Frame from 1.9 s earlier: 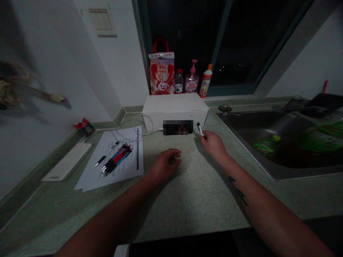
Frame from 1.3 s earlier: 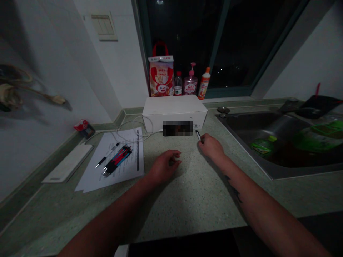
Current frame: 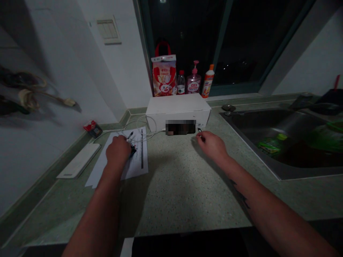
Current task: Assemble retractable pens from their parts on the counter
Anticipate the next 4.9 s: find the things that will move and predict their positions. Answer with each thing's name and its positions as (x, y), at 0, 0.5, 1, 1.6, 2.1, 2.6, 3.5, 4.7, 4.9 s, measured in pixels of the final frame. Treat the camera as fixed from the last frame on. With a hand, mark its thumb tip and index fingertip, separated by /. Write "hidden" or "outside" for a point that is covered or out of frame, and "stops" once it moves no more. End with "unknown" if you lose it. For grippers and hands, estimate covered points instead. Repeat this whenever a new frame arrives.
white and black retractable pen (barrel): (128, 138) (178, 148) (179, 147) (181, 150) (180, 149) (183, 149) (194, 137) (180, 148) (181, 149)
black pen grip section: (142, 154) (168, 150) (170, 149) (171, 151) (172, 150) (173, 150) (173, 153) (178, 166) (178, 166)
thin pen ink refill: hidden hidden hidden hidden hidden hidden (184, 155) (189, 166) (189, 166)
left hand: (129, 144)/(127, 142) (172, 152)/(175, 150) (170, 150)/(173, 152) (173, 153)/(175, 152) (173, 153)/(175, 152) (173, 153)/(176, 152) (173, 155)/(175, 155) stops
right hand: (197, 138)/(196, 138) (183, 150)/(184, 153) (185, 146)/(187, 150) (184, 148)/(186, 153) (183, 150)/(184, 153) (183, 151)/(181, 152) (192, 139)/(189, 138) (183, 150)/(180, 148) (184, 152)/(180, 149)

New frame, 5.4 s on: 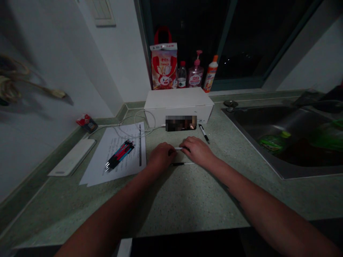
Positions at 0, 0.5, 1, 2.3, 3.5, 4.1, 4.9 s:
black pen grip section: (178, 164) (178, 164) (176, 153) (171, 151) (168, 149) (178, 148) (178, 147)
thin pen ink refill: (189, 163) (189, 163) (183, 154) (181, 150) (179, 155) stops
left hand: (174, 152)/(174, 153) (174, 153)/(175, 152) (175, 157)/(176, 157) (172, 153)/(174, 154) (172, 152)/(172, 146) (174, 149)/(176, 150) (174, 150)/(177, 151)

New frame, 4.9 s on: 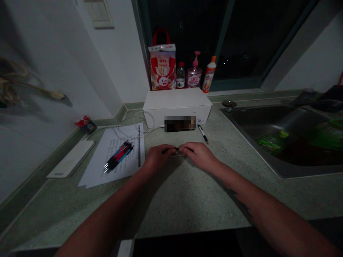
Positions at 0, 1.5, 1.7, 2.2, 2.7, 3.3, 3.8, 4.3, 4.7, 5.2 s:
black pen grip section: (176, 148) (180, 161) (180, 161) (179, 164) (179, 164) (180, 163) (179, 150) stops
left hand: (173, 151)/(176, 152) (162, 150)/(166, 150) (163, 152)/(166, 153) (163, 153)/(166, 152) (162, 153)/(166, 151) (162, 152)/(165, 152) (173, 152)/(174, 152) (173, 152)/(174, 152) (174, 151)/(174, 151) (173, 150)/(172, 150)
right hand: (180, 151)/(179, 150) (179, 165)/(176, 161) (179, 165)/(177, 161) (183, 149)/(182, 150) (182, 153)/(181, 154) (181, 165)/(180, 163) (182, 153)/(181, 151) (181, 152)/(179, 152) stops

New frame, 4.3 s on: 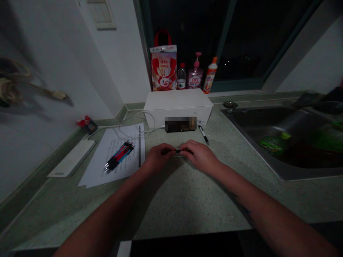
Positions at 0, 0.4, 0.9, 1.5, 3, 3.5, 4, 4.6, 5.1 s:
black pen grip section: (178, 150) (179, 149) (178, 149) (178, 149) (184, 164) stops
left hand: (174, 153)/(174, 152) (175, 151)/(174, 152) (173, 150)/(173, 150) (174, 150)/(173, 150) (167, 154)/(169, 156) (172, 156)/(174, 158) (174, 154)/(176, 155) (173, 152)/(175, 152) (172, 152)/(173, 153)
right hand: (182, 152)/(180, 152) (181, 152)/(181, 151) (182, 150)/(181, 151) (181, 151)/(181, 150) (187, 155)/(186, 156) (186, 155)/(185, 157) (185, 151)/(183, 150) stops

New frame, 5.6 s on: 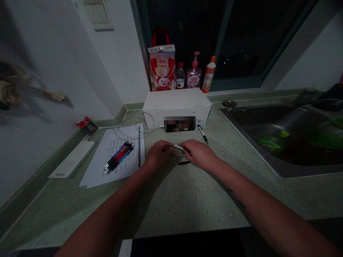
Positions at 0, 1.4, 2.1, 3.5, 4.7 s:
black pen grip section: (184, 163) (184, 163) (173, 150) stops
thin pen ink refill: hidden (174, 151) (174, 142) hidden hidden
right hand: (185, 150)/(180, 148) (186, 150)/(185, 149) (191, 146)/(184, 142) (183, 152)/(177, 150) (179, 155)/(179, 153)

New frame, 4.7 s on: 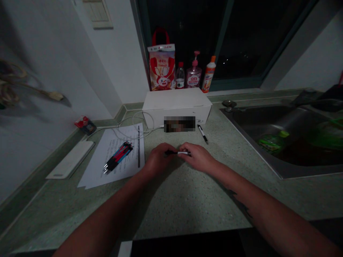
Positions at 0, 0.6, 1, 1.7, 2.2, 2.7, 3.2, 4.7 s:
black pen grip section: (171, 152) (175, 148) (175, 147) (176, 148) (175, 147) (175, 147) (174, 146) (181, 156)
left hand: (173, 155)/(175, 153) (172, 148)/(171, 149) (172, 148)/(171, 148) (172, 148)/(171, 149) (171, 149)/(172, 148) (170, 148)/(171, 147) (168, 148)/(170, 147) (182, 164)/(179, 163)
right hand: (179, 155)/(179, 153) (181, 149)/(180, 150) (181, 149)/(179, 150) (181, 149)/(180, 150) (181, 149)/(179, 150) (181, 149)/(179, 150) (184, 146)/(183, 146) (185, 139)/(190, 130)

